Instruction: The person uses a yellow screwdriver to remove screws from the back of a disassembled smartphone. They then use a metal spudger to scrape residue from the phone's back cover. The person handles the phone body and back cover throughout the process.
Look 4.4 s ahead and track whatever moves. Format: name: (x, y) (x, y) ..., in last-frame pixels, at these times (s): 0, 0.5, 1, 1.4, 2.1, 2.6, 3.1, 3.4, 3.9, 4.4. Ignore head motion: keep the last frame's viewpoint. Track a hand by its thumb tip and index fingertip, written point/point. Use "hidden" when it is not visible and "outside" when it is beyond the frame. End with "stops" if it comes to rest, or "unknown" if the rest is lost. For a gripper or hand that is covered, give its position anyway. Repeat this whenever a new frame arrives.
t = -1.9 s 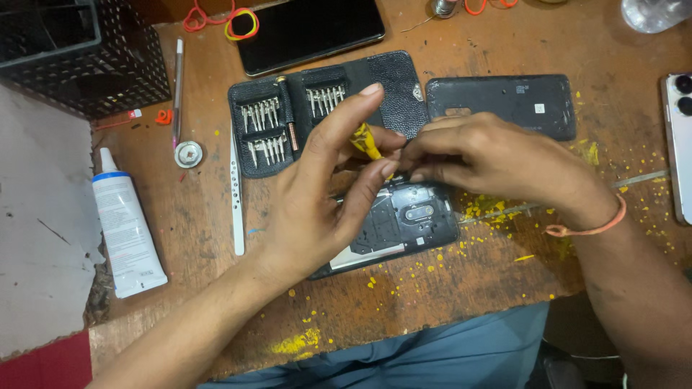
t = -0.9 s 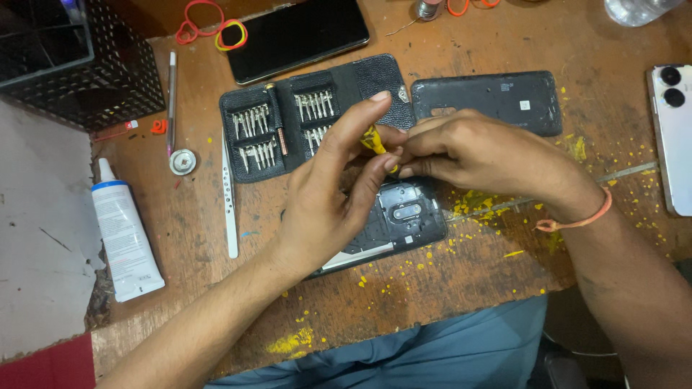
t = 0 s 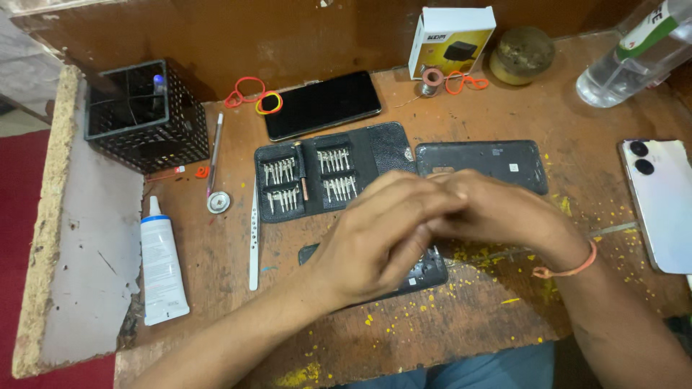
yellow screwdriver: hidden hidden (405, 213) (404, 202) (396, 198) (411, 208) (413, 206) (418, 208) (403, 196) (402, 197)
left hand: (436, 234)/(457, 197) (438, 223)/(449, 188) (413, 203)/(430, 174) (402, 194)/(425, 171) (410, 199)/(418, 162) (413, 202)/(428, 174) (424, 214)/(435, 180) (411, 216)/(439, 182) (412, 204)/(413, 169) (411, 207)/(412, 166)
right hand: (425, 236)/(425, 219) (423, 228)/(416, 208) (446, 154)/(442, 142) (494, 143)/(490, 133) (513, 156)/(518, 138) (469, 126)/(471, 118) (450, 117)/(454, 113) (457, 113)/(460, 107) (463, 106)/(470, 106) (511, 147)/(524, 147)

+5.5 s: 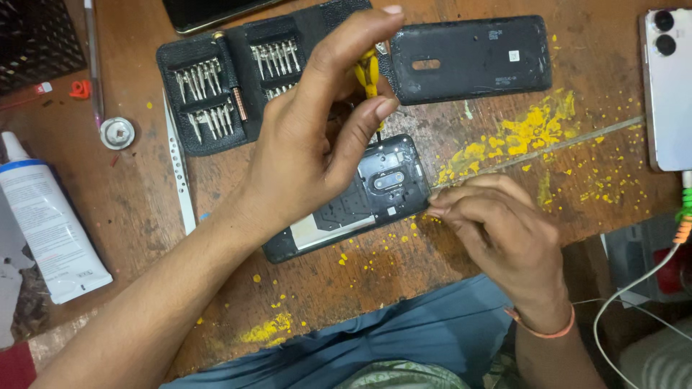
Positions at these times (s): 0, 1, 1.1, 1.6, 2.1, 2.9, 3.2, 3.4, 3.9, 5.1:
yellow screwdriver: (371, 86) (375, 89) (389, 103) (426, 151) (433, 163) (429, 158) (428, 158) (427, 157) (433, 164) hidden
left hand: (373, 107)/(370, 40) (378, 120)/(366, 45) (391, 133)/(383, 60) (428, 167)/(446, 102) (441, 178)/(454, 117) (434, 172)/(450, 114) (435, 174)/(448, 113) (436, 171)/(448, 112) (445, 187)/(464, 125) (496, 262)/(543, 218)
right hand: (434, 213)/(451, 209) (437, 209)/(451, 192) (436, 212)/(447, 189) (431, 209)/(442, 186) (430, 215)/(436, 178) (427, 216)/(433, 187) (428, 217)/(437, 190) (427, 217)/(437, 190) (429, 217)/(437, 188) (452, 215)/(445, 176)

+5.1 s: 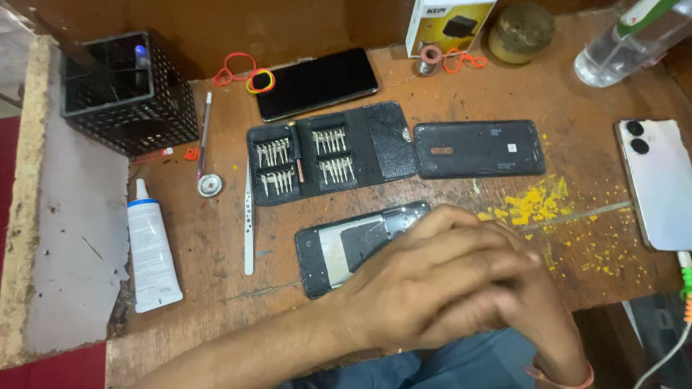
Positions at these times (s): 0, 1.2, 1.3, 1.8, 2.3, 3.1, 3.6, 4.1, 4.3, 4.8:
yellow screwdriver: hidden hidden hidden hidden hidden hidden (466, 211) (311, 150) (307, 153) (321, 161)
left hand: (498, 307)/(531, 272) (487, 289)/(527, 269) (474, 277)/(530, 264) (482, 286)/(522, 264) (480, 277)/(520, 256) (457, 256)/(502, 221) (454, 228)/(476, 169) (318, 170)/(297, 109) (314, 168)/(300, 118) (321, 176)/(320, 146)
right hand: (467, 276)/(460, 242) (432, 264)/(424, 229) (433, 266)/(426, 231) (436, 269)/(428, 241) (431, 268)/(416, 241) (440, 270)/(429, 201) (439, 270)/(435, 206) (486, 162)/(488, 137) (481, 91)/(488, 75) (482, 103)/(486, 89)

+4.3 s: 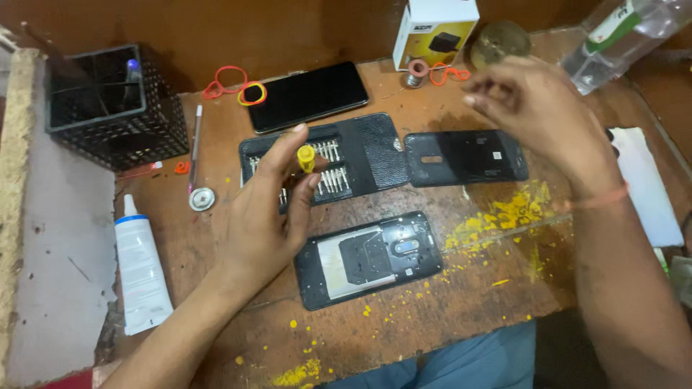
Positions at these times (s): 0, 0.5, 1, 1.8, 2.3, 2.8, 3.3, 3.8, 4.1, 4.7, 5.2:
yellow screwdriver: (307, 164) (321, 171) (363, 200) (315, 160) (317, 162) (306, 169) (313, 175) (316, 173) (318, 171) (317, 169) (317, 162)
left hand: (314, 179)/(301, 130) (320, 187)/(320, 157) (345, 207)/(350, 190) (317, 179)/(304, 132) (319, 186)/(298, 129) (308, 188)/(297, 135) (314, 192)/(306, 141) (316, 189)/(312, 141) (319, 191)/(313, 140) (319, 187)/(316, 136) (319, 186)/(311, 128)
right hand: (468, 103)/(474, 88) (468, 114)/(471, 100) (447, 100)/(445, 92) (462, 93)/(459, 82) (463, 98)/(458, 88) (479, 87)/(474, 71) (466, 125)/(460, 113) (460, 128)/(458, 120) (458, 128)/(458, 119) (453, 119)/(455, 107) (443, 224)/(447, 218)

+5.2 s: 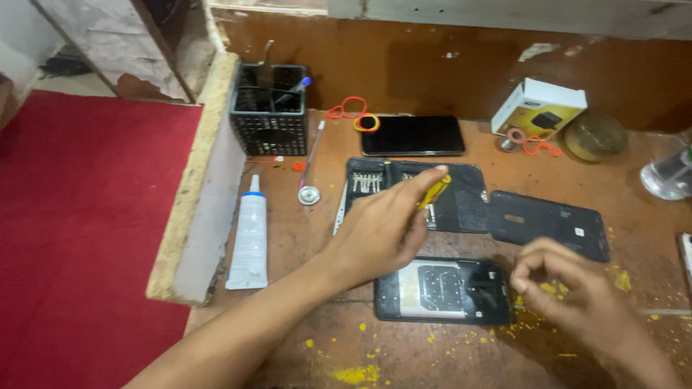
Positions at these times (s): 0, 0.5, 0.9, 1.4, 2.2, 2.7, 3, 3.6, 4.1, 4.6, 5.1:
left hand: (422, 217)/(438, 166) (418, 203)/(429, 152) (429, 215)/(444, 163) (423, 212)/(438, 160) (429, 221)/(446, 171) (423, 219)/(441, 179) (423, 219)/(439, 184) (415, 214)/(424, 172) (416, 215)/(428, 176) stops
right hand: (517, 287)/(521, 282) (494, 303)/(502, 291) (496, 299)/(502, 289) (511, 291)/(518, 284) (517, 260)/(525, 250) (521, 274)/(527, 269) (511, 286)/(516, 280) (511, 297)/(518, 291) (508, 318)/(511, 307) stops

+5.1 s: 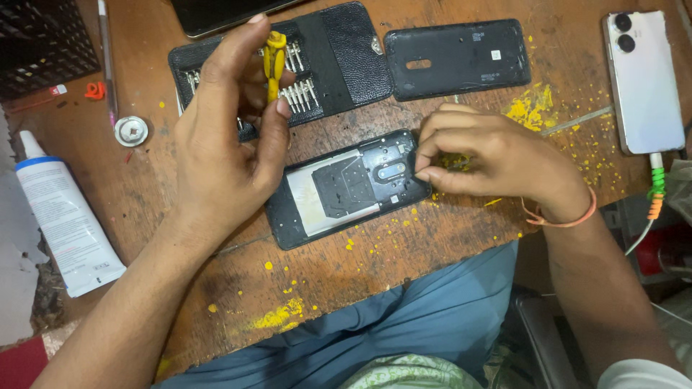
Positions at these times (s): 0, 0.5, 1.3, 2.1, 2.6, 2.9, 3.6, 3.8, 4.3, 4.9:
yellow screwdriver: (274, 79) (319, 105) (417, 132) (418, 133) (420, 134) (420, 136) (461, 135) hidden hidden hidden
left hand: (275, 99)/(250, 33) (327, 125)/(300, 48) (417, 149)/(419, 94) (419, 146)/(423, 90) (422, 148)/(426, 91) (416, 153)/(424, 97) (462, 139)/(507, 84) (469, 171)/(485, 128) (470, 161)/(481, 136) (450, 157)/(492, 114)
right hand: (422, 182)/(424, 168) (417, 177)/(423, 159) (427, 191)/(411, 159) (429, 189)/(413, 158) (429, 189)/(413, 159) (429, 189)/(415, 161) (425, 145)/(427, 124) (431, 149)/(413, 117) (420, 161)/(409, 139) (422, 156)/(407, 126)

